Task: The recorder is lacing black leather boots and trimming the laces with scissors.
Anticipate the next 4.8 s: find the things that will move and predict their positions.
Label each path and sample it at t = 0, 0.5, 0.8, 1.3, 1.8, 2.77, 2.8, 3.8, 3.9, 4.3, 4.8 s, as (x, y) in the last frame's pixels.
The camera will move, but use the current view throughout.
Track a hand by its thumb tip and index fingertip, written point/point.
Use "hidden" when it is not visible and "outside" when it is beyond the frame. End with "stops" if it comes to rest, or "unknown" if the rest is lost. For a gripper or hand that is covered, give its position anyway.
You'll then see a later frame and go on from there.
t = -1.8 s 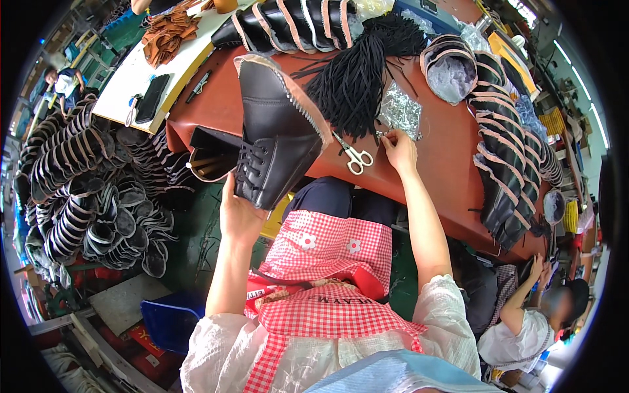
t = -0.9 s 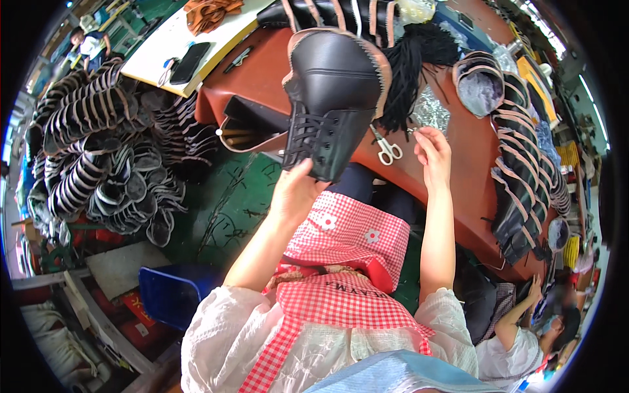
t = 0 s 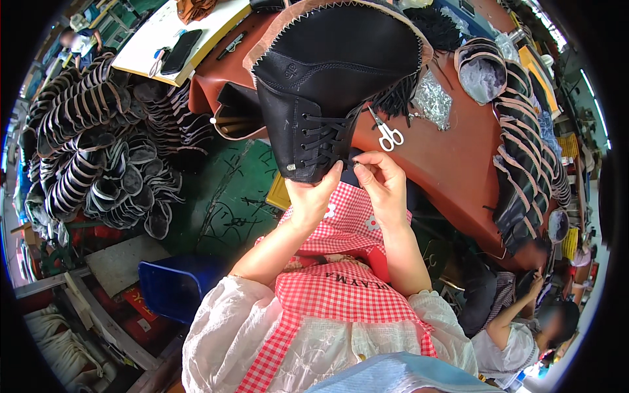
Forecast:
black leather boot upper: (329, 86) (330, 87) (335, 90) (340, 90) (345, 92) (376, 100) (384, 108) (406, 11) (417, 20) stops
black leather boot upper: (482, 78) (482, 78) (482, 78) (482, 78) (482, 78) (482, 78) (482, 78) (482, 78) (482, 78) (480, 84) (470, 104)
left hand: (340, 163)/(331, 146) (341, 165)/(331, 149) (343, 168)/(332, 152) (346, 171)/(335, 156) (347, 173)/(338, 156) (331, 152)/(336, 135) (338, 149)/(343, 134) (349, 83)/(345, 78) (352, 83)/(347, 78) (348, 82)/(340, 80) (277, 56)/(285, 61)
right hand: (355, 169)/(355, 161) (353, 169)/(354, 162) (352, 170)/(353, 163) (352, 171)/(354, 167) (355, 170)/(356, 166) (430, 148)/(427, 136) (460, 137)/(450, 128) (409, 25)/(417, 21) (452, 41)/(462, 43) (463, 78)/(466, 81) (484, 132)/(485, 118)

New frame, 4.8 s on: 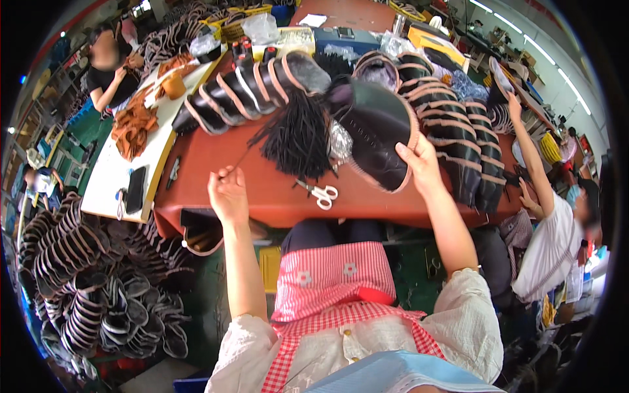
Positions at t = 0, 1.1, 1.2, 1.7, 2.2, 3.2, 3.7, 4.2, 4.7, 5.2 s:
black leather boot upper: (374, 133) (313, 248) stops
black shoelace: (244, 153) (294, 202) (292, 205) (313, 291) (322, 276) (331, 251) (334, 252) (333, 250) (285, 251) (298, 250)
left hand: (211, 174)/(218, 177) (298, 218)/(292, 197) (299, 228)/(285, 201) (314, 297)/(304, 271) (318, 290)/(316, 268) (323, 250)/(323, 246) (319, 251)/(323, 246) (324, 252)/(324, 247) (217, 258)/(215, 252) (294, 253)/(293, 238)
right hand: (397, 147)/(395, 133) (349, 235)/(350, 231) (337, 232)/(337, 229) (330, 303)/(322, 293) (357, 261)/(350, 254) (331, 251)/(334, 246) (334, 250)/(333, 246) (336, 250)/(335, 246) (324, 253)/(328, 252) (302, 255)/(308, 260)

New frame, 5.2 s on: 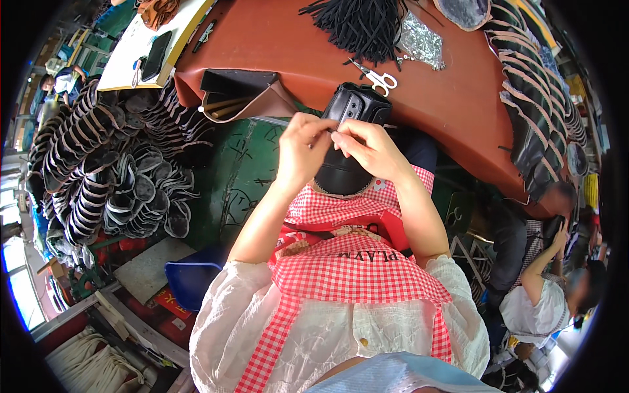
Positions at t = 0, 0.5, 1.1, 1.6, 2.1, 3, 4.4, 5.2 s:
black shoelace: (332, 134) (326, 149) (347, 155) (348, 157) (335, 178) (393, 105) (404, 114) (347, 135)
left hand: (325, 137)/(329, 117) (302, 111)/(306, 104) (334, 139)/(336, 129) (334, 142)/(341, 122) (331, 170)/(342, 159) (365, 103)/(374, 99) (337, 99)/(345, 92) (249, 106)/(260, 108)
right hand: (336, 139)/(340, 148) (345, 189)/(349, 181) (352, 135)/(354, 136) (350, 139)/(349, 137) (342, 191)/(343, 187) (407, 90)/(395, 91) (475, 94)/(467, 83) (436, 176)/(436, 172)

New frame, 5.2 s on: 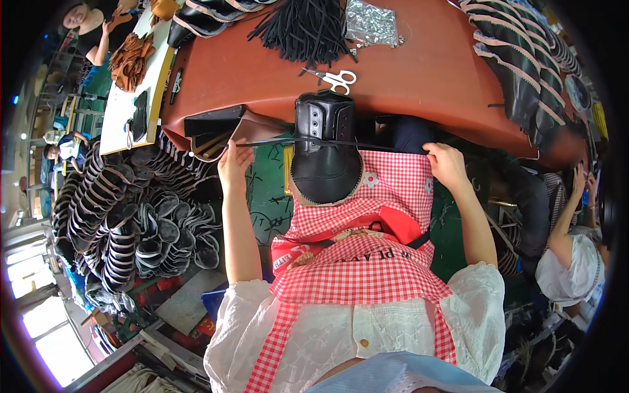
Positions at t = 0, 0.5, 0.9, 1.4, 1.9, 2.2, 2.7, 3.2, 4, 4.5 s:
black shoelace: (326, 141) (349, 138) (352, 142) (349, 145) (342, 136) (310, 138) (289, 153) (318, 152) stops
left hand: (229, 140)/(242, 139) (331, 136)/(330, 131) (336, 137)/(336, 132) (335, 137)/(336, 135) (310, 138)/(310, 132) (157, 164)/(154, 163) (284, 158)/(280, 141) (313, 127)/(312, 120) (314, 127)/(310, 113) (311, 129)/(309, 114)
right hand: (432, 155)/(431, 152) (359, 134)/(358, 128) (348, 139)/(351, 135) (346, 140)/(351, 137) (366, 136)/(367, 132) (352, 133)/(353, 126) (290, 154)/(293, 151) (333, 121)/(335, 116) (327, 125)/(324, 124) (325, 125)/(321, 123)

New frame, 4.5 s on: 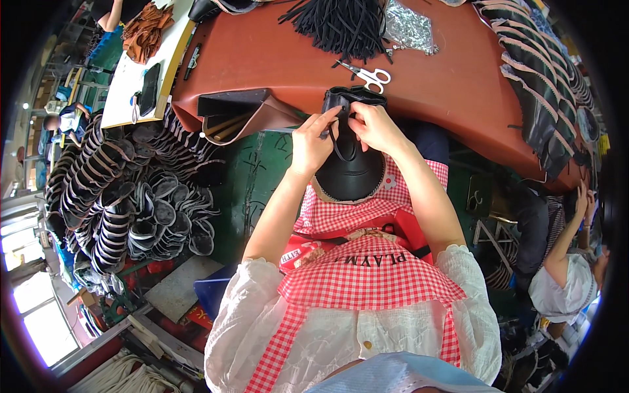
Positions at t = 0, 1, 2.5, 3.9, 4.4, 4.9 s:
black shoelace: (339, 150) (339, 148) (379, 119) (346, 129) (318, 129) (312, 143)
left hand: (336, 123)/(338, 108) (337, 122)/(332, 101) (364, 110)/(364, 105) (324, 122)/(320, 110) (292, 118)/(292, 111) (306, 119)/(309, 113)
right hand: (351, 122)/(347, 119) (351, 121)/(347, 120) (396, 118)/(395, 109) (389, 128)/(393, 120) (328, 141)/(331, 129) (351, 141)/(350, 134)

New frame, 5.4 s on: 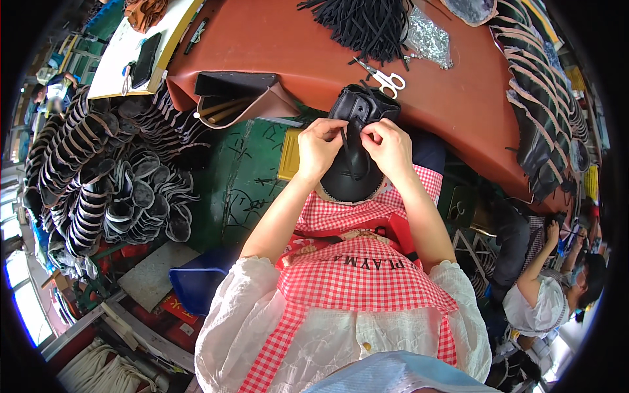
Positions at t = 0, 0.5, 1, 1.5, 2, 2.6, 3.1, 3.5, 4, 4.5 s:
black leather boot upper: (357, 144) (355, 145) (356, 145) (357, 145) (380, 154) (380, 154) (364, 148) (362, 148) (361, 147) (356, 145)
black shoelace: (351, 157) (346, 160) (339, 160) (373, 126) (383, 141) (381, 139) (380, 147) (380, 146) (383, 144) (351, 119)
left hand: (344, 130)/(344, 122) (344, 129)/(341, 123) (341, 126)/(338, 122) (334, 128)/(332, 115) (428, 168)/(432, 163) (369, 117)/(369, 111) (364, 128)/(366, 123) (366, 128)/(369, 123) (368, 125)/(369, 124) (241, 105)/(239, 103)
right hand: (364, 138)/(367, 135) (357, 133)/(357, 128) (354, 131)/(356, 128) (456, 143)/(460, 145) (444, 177)/(453, 178) (406, 140)/(412, 135) (379, 134)/(387, 130) (377, 133)/(385, 129) (380, 129)/(384, 128) (392, 128)/(396, 121)

